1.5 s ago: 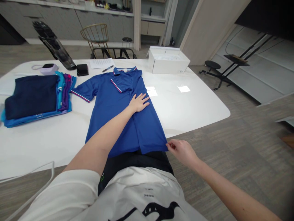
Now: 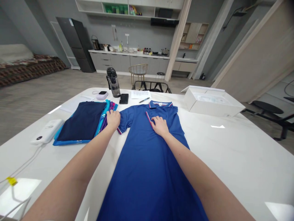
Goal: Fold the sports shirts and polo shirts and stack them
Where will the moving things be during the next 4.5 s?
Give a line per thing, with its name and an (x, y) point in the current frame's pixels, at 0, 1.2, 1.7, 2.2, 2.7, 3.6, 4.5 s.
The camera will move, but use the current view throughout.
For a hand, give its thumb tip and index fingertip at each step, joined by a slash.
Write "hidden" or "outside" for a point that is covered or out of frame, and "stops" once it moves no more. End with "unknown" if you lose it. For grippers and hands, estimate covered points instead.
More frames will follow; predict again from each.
royal blue polo shirt: (147, 150) (150, 151) (160, 149) (161, 145) (162, 145) (167, 156) (174, 181)
left hand: (117, 115)/(118, 115) (138, 101)/(136, 99) (156, 109)/(155, 106) (156, 101)/(156, 103) (158, 110)/(155, 107) (161, 153)/(156, 154) outside
right hand: (151, 122)/(152, 121) (143, 117)/(141, 120) (176, 126)/(176, 126) (177, 120)/(177, 122) (180, 123)/(180, 118) (170, 132)/(169, 130) (167, 170)/(164, 172)

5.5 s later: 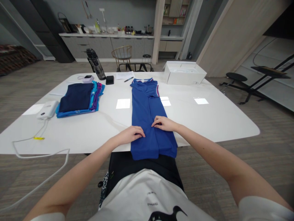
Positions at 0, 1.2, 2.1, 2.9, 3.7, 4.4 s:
royal blue polo shirt: (149, 115) (150, 113) (148, 101) (147, 99) (147, 90) (146, 94)
left hand: (143, 135)/(146, 138) (135, 145)/(140, 147) (140, 104)/(140, 102) (140, 93)/(139, 94) (138, 68)/(138, 70) (144, 80)/(144, 78)
right hand: (155, 126)/(151, 127) (175, 140)/(172, 141) (159, 105)/(162, 106) (156, 94)/(159, 97) (156, 71)/(156, 73) (146, 80)/(145, 77)

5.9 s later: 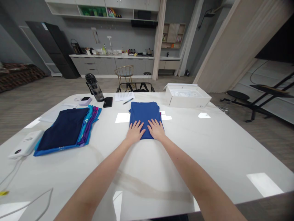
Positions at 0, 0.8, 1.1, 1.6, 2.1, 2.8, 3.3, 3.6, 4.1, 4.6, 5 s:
royal blue polo shirt: (145, 118) (150, 122) (165, 124) (201, 138) (207, 138) (212, 134) stops
navy T-shirt with patterned shoulders: (65, 128) (65, 128) (65, 128) (65, 128) (65, 128) (65, 128) (65, 128) (65, 128) (60, 129) (117, 124) (149, 144)
left hand: (145, 130)/(143, 123) (142, 140)/(142, 137) (161, 143)/(161, 139) (214, 157)/(206, 153) (198, 128)/(193, 121) (182, 131)/(183, 129) (117, 131)/(119, 127) (71, 120)/(70, 116) (69, 115)/(70, 115) (146, 134)/(147, 137) (155, 137)/(154, 139)
right hand: (148, 126)/(149, 121) (167, 133)/(170, 135) (186, 135)/(188, 138) (232, 150)/(234, 154) (243, 153)/(243, 155) (211, 144)/(208, 143) (147, 139)/(148, 139) (127, 133)/(129, 135) (129, 130)/(131, 132) (162, 123)/(163, 126) (154, 139)/(154, 137)

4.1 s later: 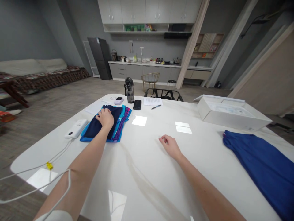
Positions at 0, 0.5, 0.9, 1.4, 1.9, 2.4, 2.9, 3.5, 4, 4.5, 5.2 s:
navy T-shirt with patterned shoulders: (102, 122) (154, 130) (187, 163) (178, 172) (180, 171) (171, 171) (166, 171) (167, 162) (164, 158) (164, 159) (171, 155)
left hand: (110, 111)/(110, 112) (181, 149)/(182, 152) (195, 155)/(191, 157) (181, 145)/(175, 134) (171, 127)/(171, 130) (173, 136)/(174, 128) (175, 131)/(174, 132) (161, 117)/(162, 118) (140, 120)/(137, 113) (155, 126)/(152, 121) (156, 125)/(152, 120)
right hand: (160, 138)/(161, 141) (199, 140)/(197, 143) (190, 157)/(188, 154) (174, 173)/(181, 175) (182, 168)/(187, 172) (173, 184)/(177, 186) (180, 142)/(181, 143) (174, 135)/(180, 137) (179, 131)/(180, 132) (155, 128)/(161, 128) (206, 134)/(205, 136)

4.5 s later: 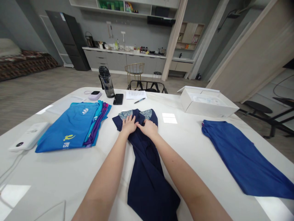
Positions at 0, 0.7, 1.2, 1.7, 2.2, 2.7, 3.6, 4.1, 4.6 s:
navy T-shirt with patterned shoulders: (147, 157) (154, 151) (153, 153) (156, 146) (159, 146) (159, 146) (160, 148) (153, 157) (155, 161)
left hand: (137, 122)/(134, 117) (139, 121)/(135, 116) (140, 121)/(135, 116) (143, 116)/(138, 112) (163, 139)/(161, 132) (162, 141)/(160, 131) (154, 189)/(160, 188) (106, 219)/(115, 220) (132, 220)/(126, 216)
right hand: (137, 124)/(144, 123) (187, 125)/(187, 127) (160, 122)/(163, 118) (163, 118)/(165, 114) (163, 118)/(165, 114) (166, 128)/(165, 127) (173, 181)/(169, 176) (185, 213)/(187, 210) outside

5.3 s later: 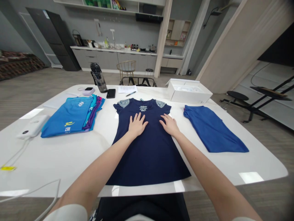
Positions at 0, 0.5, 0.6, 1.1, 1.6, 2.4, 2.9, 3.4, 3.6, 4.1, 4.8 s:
navy T-shirt with patterned shoulders: (147, 140) (147, 140) (147, 140) (143, 134) (143, 129) (137, 136) (137, 141) (137, 139) (136, 138) (133, 141) (134, 140)
left hand: (147, 122)/(145, 115) (142, 118)/(139, 112) (142, 117)/(139, 112) (169, 117)/(165, 116) (162, 111)/(164, 114) (149, 119)/(148, 114) (142, 110)/(147, 111) (139, 112)/(141, 114) (138, 113)/(140, 114) (137, 118)/(140, 114) (150, 136)/(151, 127)
right hand: (160, 120)/(161, 116) (165, 107)/(168, 105) (166, 104)/(170, 105) (164, 105)/(167, 106) (160, 96)/(162, 97) (146, 106)/(146, 106) (150, 124)/(150, 124) (164, 157)/(165, 155) (154, 165)/(151, 159) (132, 181)/(132, 171) (147, 149)/(147, 151)

